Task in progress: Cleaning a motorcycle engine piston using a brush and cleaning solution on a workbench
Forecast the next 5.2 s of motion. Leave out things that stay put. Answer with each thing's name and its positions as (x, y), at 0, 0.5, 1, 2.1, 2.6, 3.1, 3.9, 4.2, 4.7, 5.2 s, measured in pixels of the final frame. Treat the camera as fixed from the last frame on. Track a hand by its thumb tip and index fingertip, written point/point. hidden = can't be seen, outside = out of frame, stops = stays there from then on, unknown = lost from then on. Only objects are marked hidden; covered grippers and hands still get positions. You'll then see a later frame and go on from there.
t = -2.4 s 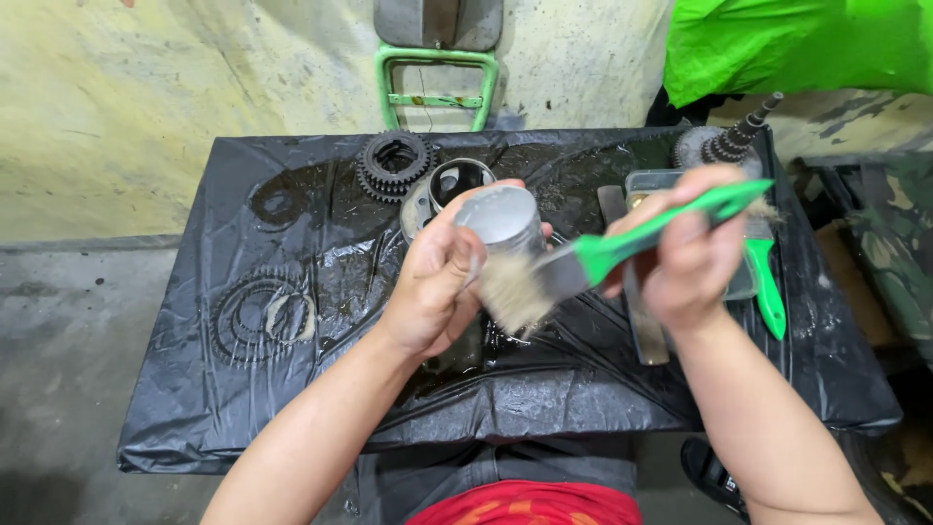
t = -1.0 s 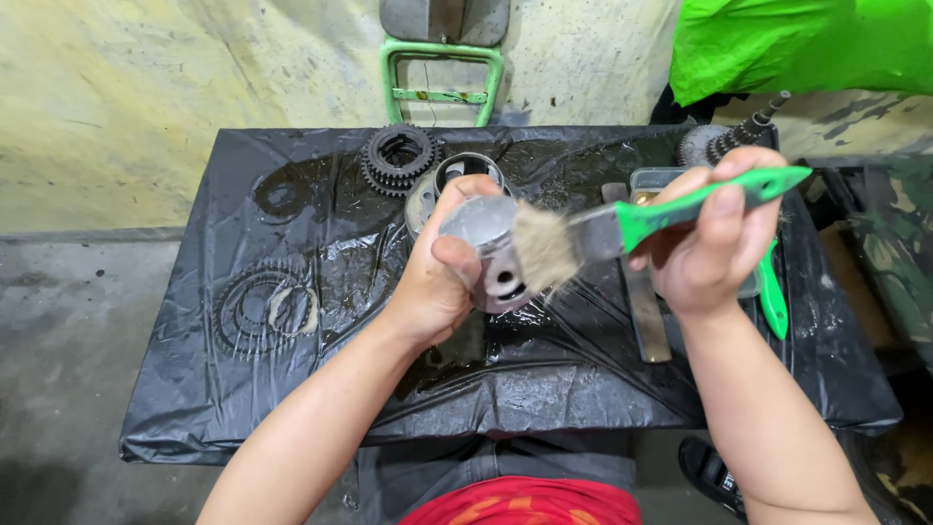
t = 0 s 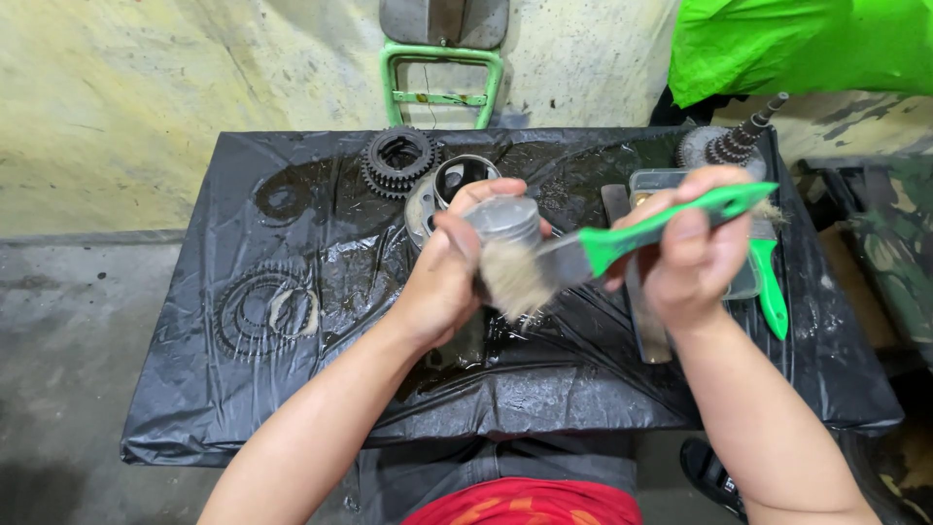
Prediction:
silver metal piston: (504, 241) (509, 243) (501, 236) (502, 237) (492, 241) (508, 242) (487, 220) (480, 232) (480, 238) (492, 233)
green-handled paintbrush: (622, 244) (656, 218) (618, 247) (619, 251) (626, 234) (660, 203) (623, 232) (640, 222) (633, 233) (627, 237)
left hand: (449, 222)/(522, 193) (467, 217)/(516, 188) (470, 241)/(523, 191) (486, 231)/(507, 204) (431, 215)/(509, 183) (466, 211)/(507, 173) (472, 218)/(499, 190) (480, 220)/(480, 192) (435, 205)/(480, 188) (451, 221)/(497, 188)
right hand: (683, 208)/(687, 198) (723, 189)/(721, 180) (675, 221)/(680, 210) (678, 221)/(684, 208) (687, 204)/(691, 192) (733, 182)/(723, 167) (679, 211)/(683, 199) (699, 198)/(701, 190) (694, 202)/(696, 195) (693, 211)/(687, 197)

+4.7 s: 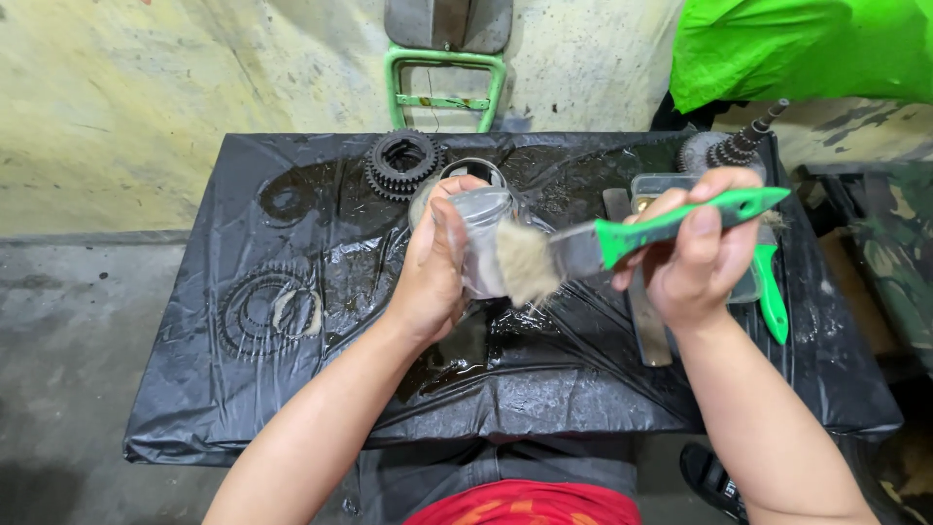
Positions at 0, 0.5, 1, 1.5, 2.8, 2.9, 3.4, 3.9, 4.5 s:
silver metal piston: (484, 241) (496, 235) (499, 244) (493, 249) (483, 226) (488, 231) (505, 248) (519, 246) (494, 262)
green-handled paintbrush: (636, 236) (629, 240) (645, 230) (647, 227) (626, 244) (643, 230) (662, 224) (630, 258) (636, 247)
left hand: (440, 207)/(484, 191) (456, 223)/(501, 191) (461, 231)/(504, 197) (445, 243)/(504, 200) (439, 225)/(493, 185) (442, 211)/(499, 184) (448, 209)/(521, 185) (493, 242)/(529, 187) (440, 264)/(533, 213)
right hand: (697, 206)/(698, 200) (695, 216)/(689, 202) (715, 205)/(706, 194) (713, 202)/(704, 192) (688, 225)/(692, 212) (712, 206)/(712, 199) (732, 203)/(726, 194) (691, 230)/(692, 217) (718, 222)/(701, 203)

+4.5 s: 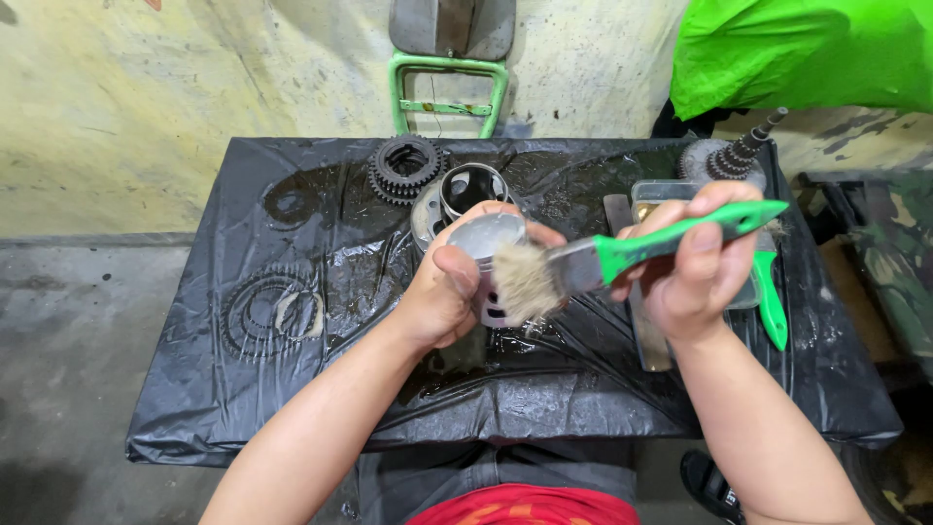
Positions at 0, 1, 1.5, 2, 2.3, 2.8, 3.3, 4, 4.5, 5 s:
silver metal piston: (494, 265) (503, 251) (501, 241) (519, 240) (492, 253) (513, 236) (506, 256) (494, 250) (502, 243) (496, 252)
green-handled paintbrush: (634, 251) (655, 227) (626, 237) (611, 252) (616, 240) (653, 224) (653, 230) (630, 224) (607, 247) (629, 237)
left hand: (441, 266)/(532, 218) (450, 211)/(528, 194) (460, 240)/(507, 181) (488, 234)/(524, 182) (467, 241)/(526, 193) (498, 245)/(527, 177) (500, 267)/(529, 193) (462, 220)/(532, 198) (437, 203)/(513, 196) (438, 216)/(507, 193)
right hand: (714, 227)/(698, 208) (725, 206)/(714, 196) (702, 210)/(686, 198) (686, 226)/(674, 210) (673, 215)/(672, 209) (720, 199)/(711, 192) (718, 200)/(703, 190) (708, 204)/(688, 188) (676, 222)/(665, 206) (708, 213)/(694, 198)

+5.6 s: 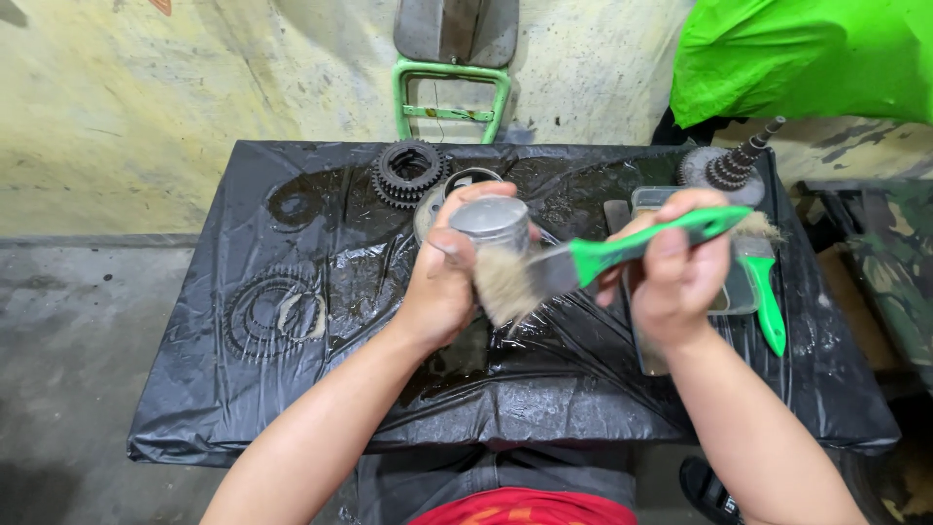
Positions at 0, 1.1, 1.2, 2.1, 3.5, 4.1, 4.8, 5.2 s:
silver metal piston: (493, 242) (497, 244) (505, 238) (508, 238) (513, 249) (497, 258) (499, 263) (500, 241)
green-handled paintbrush: (609, 254) (627, 236) (604, 254) (629, 242) (615, 258) (623, 247) (646, 227) (644, 223)
left hand: (434, 236)/(509, 190) (449, 201)/(512, 180) (460, 212)/(520, 189) (461, 218)/(512, 181) (494, 236)/(523, 181) (448, 245)/(515, 208) (410, 220)/(532, 212) (448, 218)/(501, 187)
right hand: (679, 230)/(669, 217) (700, 219)/(683, 202) (668, 233)/(662, 218) (708, 224)/(693, 205) (671, 225)/(677, 215) (694, 222)/(684, 207) (722, 209)/(706, 193) (718, 212)/(704, 193)

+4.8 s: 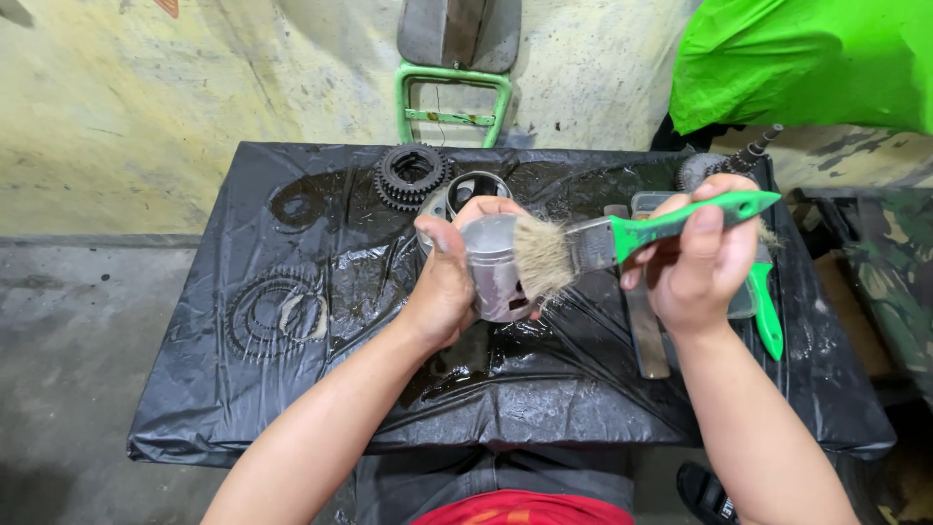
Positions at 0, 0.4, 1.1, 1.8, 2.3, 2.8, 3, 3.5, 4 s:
silver metal piston: (500, 267) (501, 245) (504, 253) (503, 249) (514, 269) (509, 274) (502, 264) (492, 252) (507, 234)
green-handled paintbrush: (644, 232) (643, 228) (634, 235) (636, 237) (651, 223) (633, 229) (626, 230) (627, 224) (605, 249)
left hand: (413, 223)/(533, 216) (449, 221)/(501, 192) (440, 235)/(522, 198) (526, 303)/(525, 189) (543, 295)/(533, 220) (547, 293)/(530, 236) (546, 299)/(533, 225) (426, 236)/(508, 193) (468, 217)/(503, 181)
right hand: (719, 215)/(703, 199) (715, 218)/(701, 200) (704, 221)/(687, 205) (708, 209)/(691, 194) (717, 187)/(709, 174) (700, 203)/(690, 193) (693, 204)/(681, 192) (693, 193)/(676, 184) (665, 220)/(656, 208)

